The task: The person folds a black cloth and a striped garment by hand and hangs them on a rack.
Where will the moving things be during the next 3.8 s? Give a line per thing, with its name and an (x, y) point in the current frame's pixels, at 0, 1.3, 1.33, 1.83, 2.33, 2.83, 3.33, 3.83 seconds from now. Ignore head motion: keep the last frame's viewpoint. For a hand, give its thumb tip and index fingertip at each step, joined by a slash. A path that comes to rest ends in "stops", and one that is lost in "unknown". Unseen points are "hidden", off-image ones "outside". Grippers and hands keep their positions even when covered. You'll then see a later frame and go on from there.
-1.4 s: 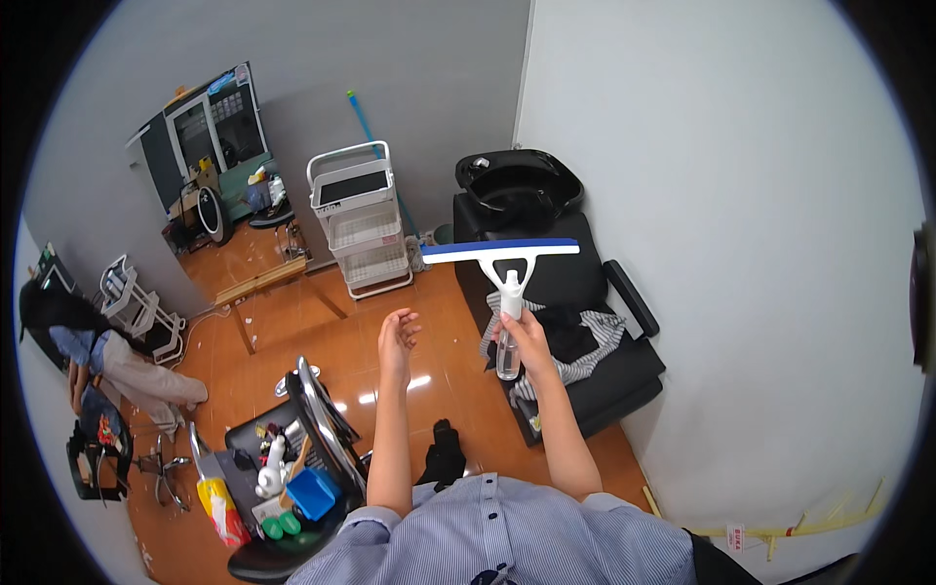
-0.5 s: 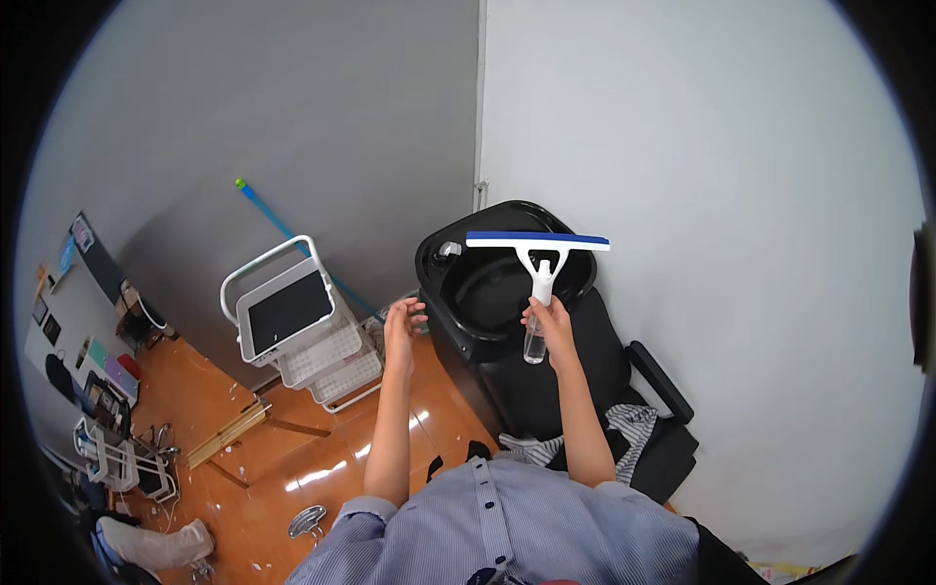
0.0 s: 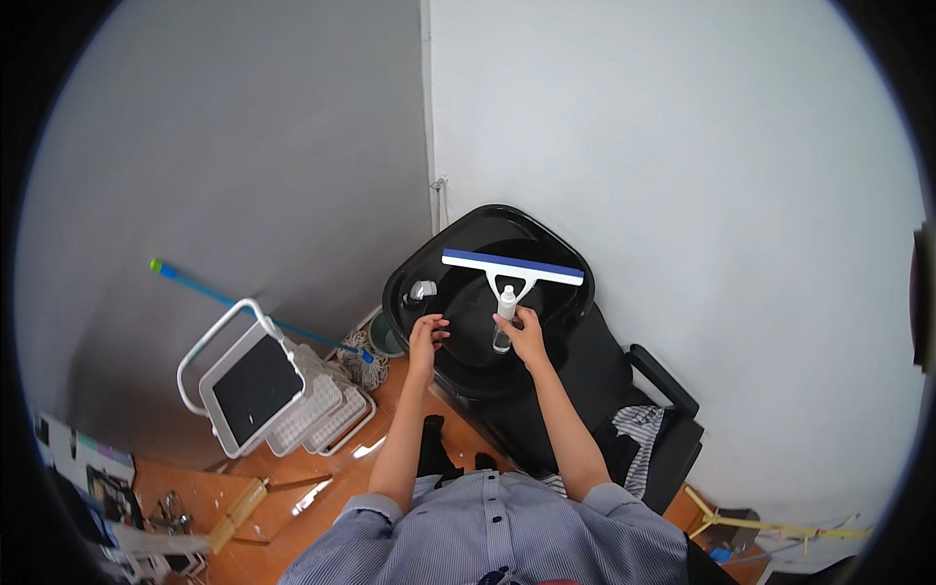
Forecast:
black towel: (622, 456) (622, 456) (622, 456) (622, 456) (622, 456) (604, 493) (640, 535) outside
left hand: (429, 320)/(440, 318) (483, 325)/(489, 327) (486, 328)/(492, 330) (571, 406)/(576, 410) (592, 486)/(595, 486) (599, 502)/(613, 499) (667, 512)/(677, 508) (750, 555)/(752, 552)
right hand: (496, 319)/(508, 310) (492, 324)/(507, 323) (497, 328)/(509, 327) (609, 467)/(609, 465) (596, 526)/(595, 529) (593, 521)/(592, 525) (678, 554)/(675, 559) outside

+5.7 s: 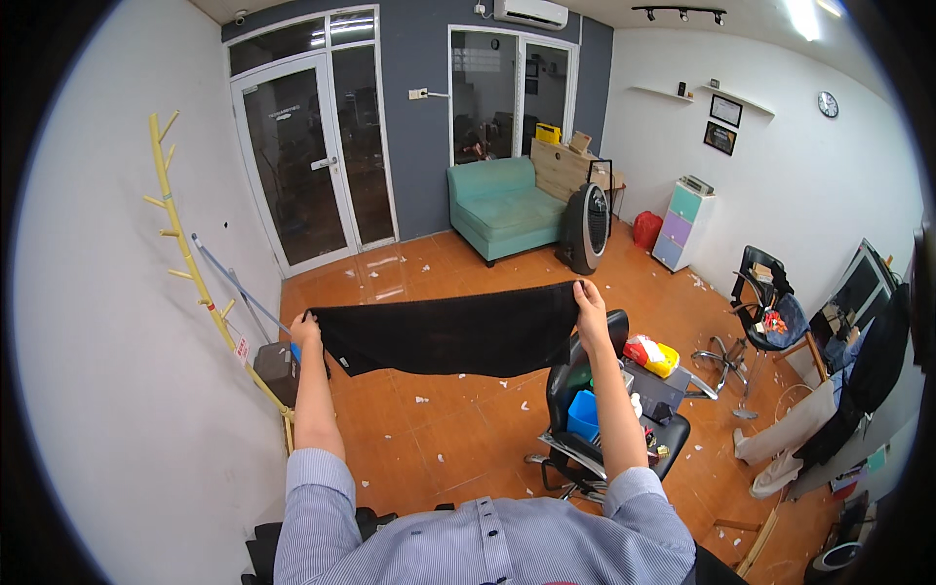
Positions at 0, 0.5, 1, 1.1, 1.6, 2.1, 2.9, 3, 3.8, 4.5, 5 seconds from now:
black towel: (450, 335) (456, 378) (456, 344) (456, 347) (468, 340) (471, 345) (464, 340) (463, 339) (447, 346) (451, 361) (446, 343)
left hand: (307, 313)/(308, 313) (404, 277)/(394, 259) (446, 295)/(446, 266) (445, 299)/(445, 270) (399, 344)/(399, 331) (401, 345)/(407, 339) (378, 313)/(370, 295) (375, 314)/(364, 294) (364, 318)/(358, 313) (370, 316)/(383, 316) (417, 311)/(426, 308)
right hand: (573, 284)/(568, 282) (467, 305)/(467, 303) (458, 291)/(458, 283) (458, 294)/(459, 283) (504, 276)/(509, 266) (530, 284)/(536, 285) (537, 288)/(538, 286) (537, 289)/(538, 286) (521, 292)/(527, 295) (510, 292)/(501, 296) (453, 304)/(454, 305)

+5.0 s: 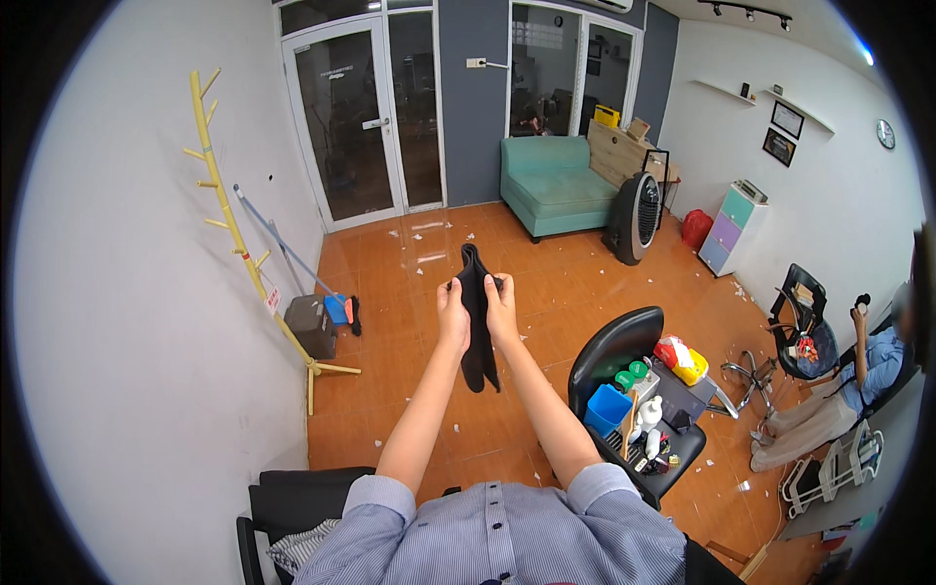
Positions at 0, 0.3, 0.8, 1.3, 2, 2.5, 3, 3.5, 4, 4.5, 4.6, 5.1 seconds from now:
black towel: (477, 316) (485, 312) (485, 293) (467, 324) (417, 239) (411, 216) (376, 183) (311, 192) (267, 228) (262, 265) (263, 272) (275, 282)
left hand: (452, 280)/(461, 278) (438, 285)/(468, 278) (437, 348)/(467, 357) (389, 360)/(419, 340) (352, 250)/(368, 235) (356, 222)/(368, 212) (333, 193)/(344, 187) (280, 207)/(286, 202) (267, 250)/(266, 253) (289, 270)/(284, 280) (290, 272)/(285, 283) (292, 288)/(291, 298)
right hand: (489, 277)/(490, 278) (480, 289)/(491, 280) (540, 278)/(511, 262) (537, 300)/(516, 281) (489, 217)/(464, 207) (460, 198)/(443, 190) (415, 160)/(400, 158) (339, 159)/(324, 164) (264, 193)/(257, 202) (235, 255)/(235, 262) (234, 265)/(234, 272) (267, 279)/(254, 283)

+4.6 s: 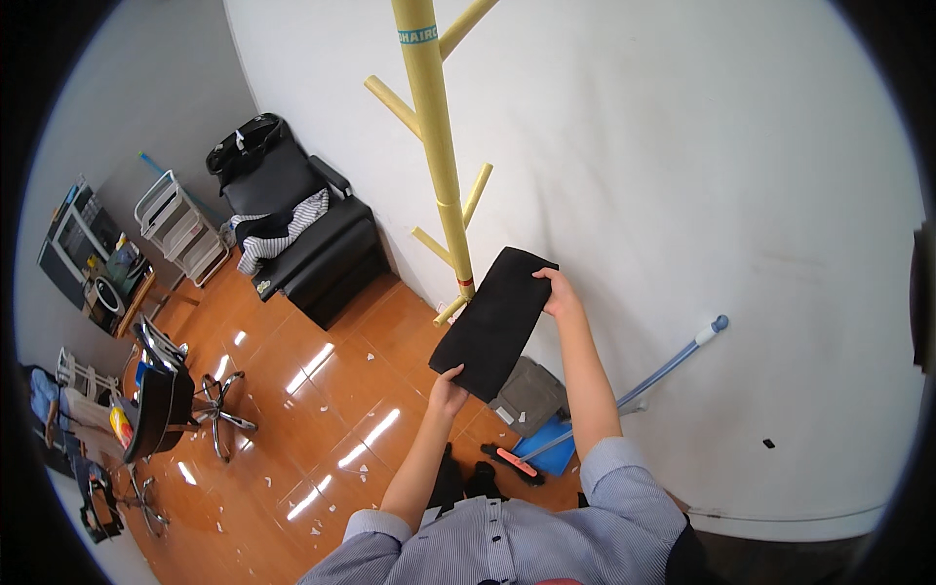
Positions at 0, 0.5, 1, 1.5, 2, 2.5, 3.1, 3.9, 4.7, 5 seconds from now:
black towel: (494, 323) (487, 342) (516, 318) (504, 328) (504, 328) (504, 328) (504, 328) hidden hidden hidden
red and white open/closed sign: (458, 321) (458, 321) (458, 321) (435, 338) (411, 339) (541, 388) (691, 570) outside outside hidden
left hand: (463, 367)/(464, 352) (466, 364)/(464, 357) (451, 320)/(439, 303) (433, 310)/(434, 308) (405, 284)/(409, 291) (591, 355)/(587, 363) (748, 566)/(745, 568) outside unknown
right hand: (536, 274)/(529, 272) (489, 327)/(499, 304) (471, 321)/(480, 310) (469, 305)/(473, 305) (444, 318)/(452, 314) (565, 399)/(597, 386) outside unknown

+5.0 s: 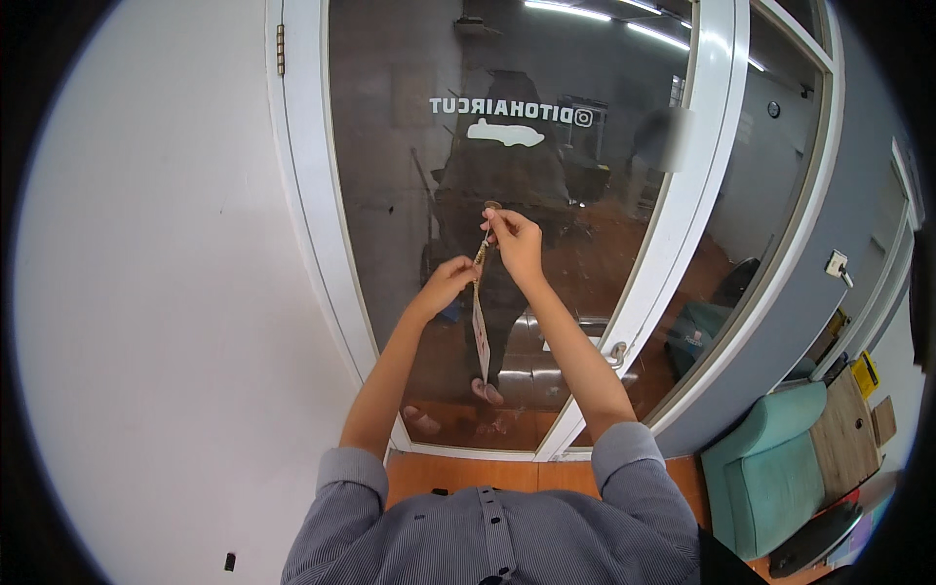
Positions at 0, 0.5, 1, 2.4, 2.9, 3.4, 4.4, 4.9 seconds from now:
red and white open/closed sign: (481, 336) (478, 324) (489, 299) (491, 295) (497, 291) (478, 284) (478, 284) hidden
left hand: (479, 272)/(481, 274) (485, 267)/(486, 267) (481, 201)/(481, 182) (479, 214)/(494, 180) (484, 213)/(498, 174) (538, 257)/(541, 224) outside unknown
right hand: (489, 214)/(485, 217) (497, 200)/(491, 205) (497, 177)/(494, 189) (508, 188)/(508, 179) (506, 188)/(511, 174) (561, 269)/(563, 261) outside unknown

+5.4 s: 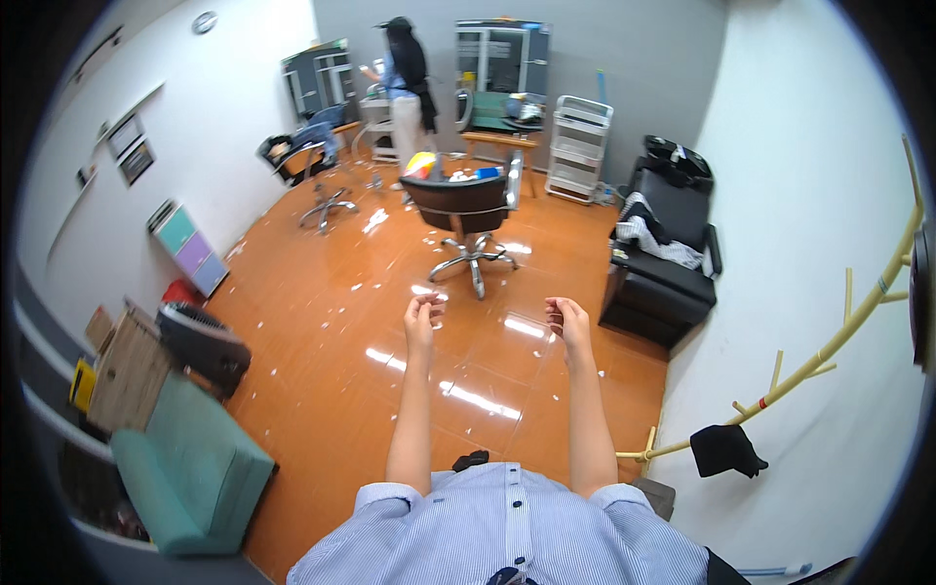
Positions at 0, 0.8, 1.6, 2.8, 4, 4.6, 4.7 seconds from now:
black towel: (643, 224) (643, 224) (643, 224) (643, 226) (672, 195) stops
left hand: (427, 305)/(436, 296) (584, 220)/(590, 219) (603, 203)/(607, 203) (622, 232)/(619, 230) (643, 167)/(649, 165) (625, 141)/(629, 141) (619, 134)/(623, 134)
right hand: (560, 301)/(549, 302) (684, 265)/(678, 262) (683, 223)/(678, 221) (646, 223)/(647, 221) (715, 203)/(709, 196) (750, 222)/(748, 222) (751, 220)/(751, 221)

